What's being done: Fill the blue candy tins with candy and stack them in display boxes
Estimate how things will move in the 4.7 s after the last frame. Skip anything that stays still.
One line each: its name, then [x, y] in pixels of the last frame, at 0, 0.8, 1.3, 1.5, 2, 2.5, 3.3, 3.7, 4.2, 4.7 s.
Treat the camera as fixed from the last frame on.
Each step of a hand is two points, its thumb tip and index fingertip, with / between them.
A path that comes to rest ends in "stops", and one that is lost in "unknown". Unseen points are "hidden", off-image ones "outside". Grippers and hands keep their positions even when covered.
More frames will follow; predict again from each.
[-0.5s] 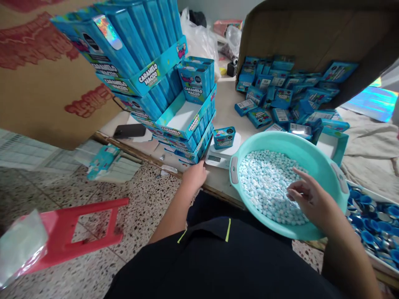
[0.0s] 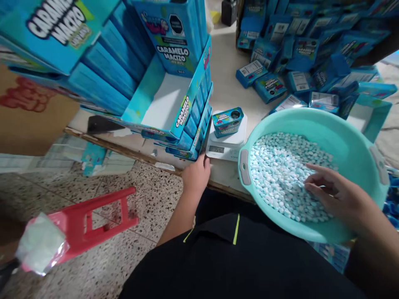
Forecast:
blue candy tin: [228, 122] [228, 122] [228, 122] [228, 122] [228, 122] [228, 122] [228, 122] [228, 122] [242, 116] [168, 22]
left hand: [208, 161]/[206, 154] [223, 158]/[221, 155] [226, 163]/[228, 158] [230, 170]/[232, 167] [243, 173]/[239, 167] [279, 203]/[273, 198] [200, 170]/[201, 163] [230, 150]/[237, 139] [254, 122]/[252, 101] [188, 35]/[193, 2]
right hand: [305, 183]/[303, 168] [305, 180]/[303, 168] [305, 180]/[302, 169] [304, 180]/[301, 168] [304, 179]/[298, 167] [305, 178]/[298, 168] [292, 187]/[287, 173] [296, 184]/[290, 182] [298, 181]/[286, 174] [304, 180]/[287, 170]

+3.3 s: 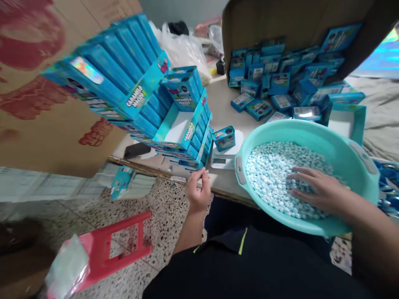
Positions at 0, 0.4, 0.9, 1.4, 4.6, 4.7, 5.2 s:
blue candy tin: [224, 139] [224, 139] [233, 130] [181, 90] [178, 92] stops
blue candy tin: [258, 109] [258, 109] [258, 109] [258, 109] [280, 132] [279, 131] [283, 135]
left hand: [206, 175]/[205, 168] [226, 155]/[228, 146] [242, 134]/[238, 120] [190, 93]/[192, 80] [282, 140]/[275, 129] [282, 138]/[275, 127] [284, 142]/[285, 130]
right hand: [293, 188]/[288, 177] [296, 185]/[292, 185] [299, 183]/[288, 178] [301, 179]/[285, 173] unknown

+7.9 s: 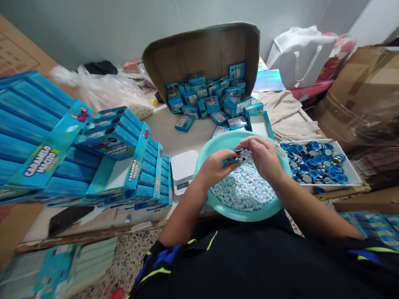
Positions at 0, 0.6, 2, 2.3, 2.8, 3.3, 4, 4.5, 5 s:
blue candy tin: [231, 160] [231, 157] [227, 158] [223, 148] [218, 149] [219, 149] [216, 148] [220, 149] [221, 149]
left hand: [240, 165]/[239, 157] [237, 164]/[231, 159] [237, 163]/[237, 154] [228, 153]/[225, 144] [224, 152]/[220, 148] [225, 152]/[221, 147] [219, 149]/[214, 142] [224, 152]/[220, 145] [227, 153]/[222, 146]
right hand: [250, 140]/[241, 145] [248, 146]/[237, 149] [236, 149]/[233, 137] [241, 148]/[237, 145] [241, 192]/[250, 182] unknown

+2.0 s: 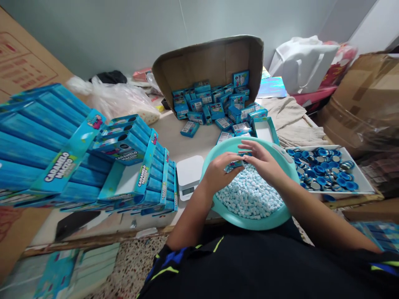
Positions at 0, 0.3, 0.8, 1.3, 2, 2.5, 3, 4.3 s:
blue candy tin: [235, 164] [230, 154] [225, 155] [226, 155] [223, 154] [228, 155] [228, 155] [244, 168]
left hand: [244, 169]/[245, 160] [235, 159]/[232, 150] [231, 158]/[227, 153] [232, 158]/[228, 153] [226, 155]/[222, 148] [231, 158]/[227, 151] [234, 159]/[229, 152] [250, 177]/[244, 170]
right hand: [244, 156]/[240, 143] [248, 154]/[244, 151] [248, 199]/[257, 189] unknown

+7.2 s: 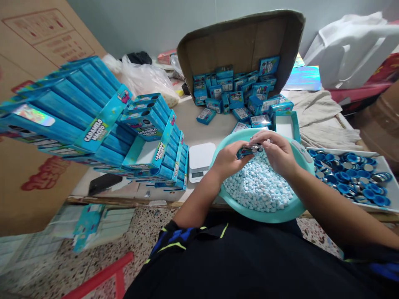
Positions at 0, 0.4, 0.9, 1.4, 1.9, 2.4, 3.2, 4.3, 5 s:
blue candy tin: [249, 151] [247, 150] [247, 149] [248, 151] [247, 150] [245, 150] [232, 140] [237, 141] [250, 154]
handful of white and blue candies: hidden hidden hidden hidden hidden hidden hidden [245, 177] [266, 139]
left hand: [255, 156]/[252, 146] [254, 155]/[253, 146] [252, 153]/[253, 147] [252, 155]/[254, 149] [254, 157]/[251, 143] [253, 155]/[249, 143] [237, 139]/[229, 133] [244, 145]/[237, 138] [255, 162]/[254, 150]
right hand: [262, 143]/[255, 145] [270, 137]/[257, 135] [264, 133]/[261, 133] [251, 145]/[250, 140] [253, 148]/[253, 138] [251, 143]/[252, 137] [238, 186]/[242, 172] [249, 192]/[241, 186] [258, 135]/[263, 133]

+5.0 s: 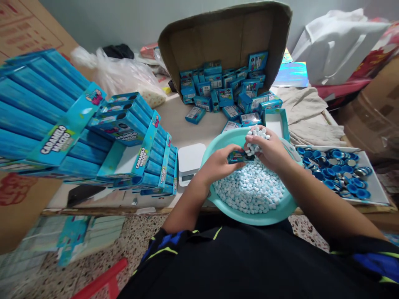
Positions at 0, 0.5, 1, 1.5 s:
blue candy tin: [240, 156] [235, 158] [233, 149] [232, 151]
handful of white and blue candies: [255, 141] [250, 149] hidden hidden
left hand: [245, 164]/[244, 152] [245, 163]/[242, 156] [235, 150]/[233, 143] [239, 156]/[233, 141]
right hand: [246, 137]/[252, 134] [248, 135]/[248, 137] [244, 135]/[240, 142] [239, 144]/[238, 143]

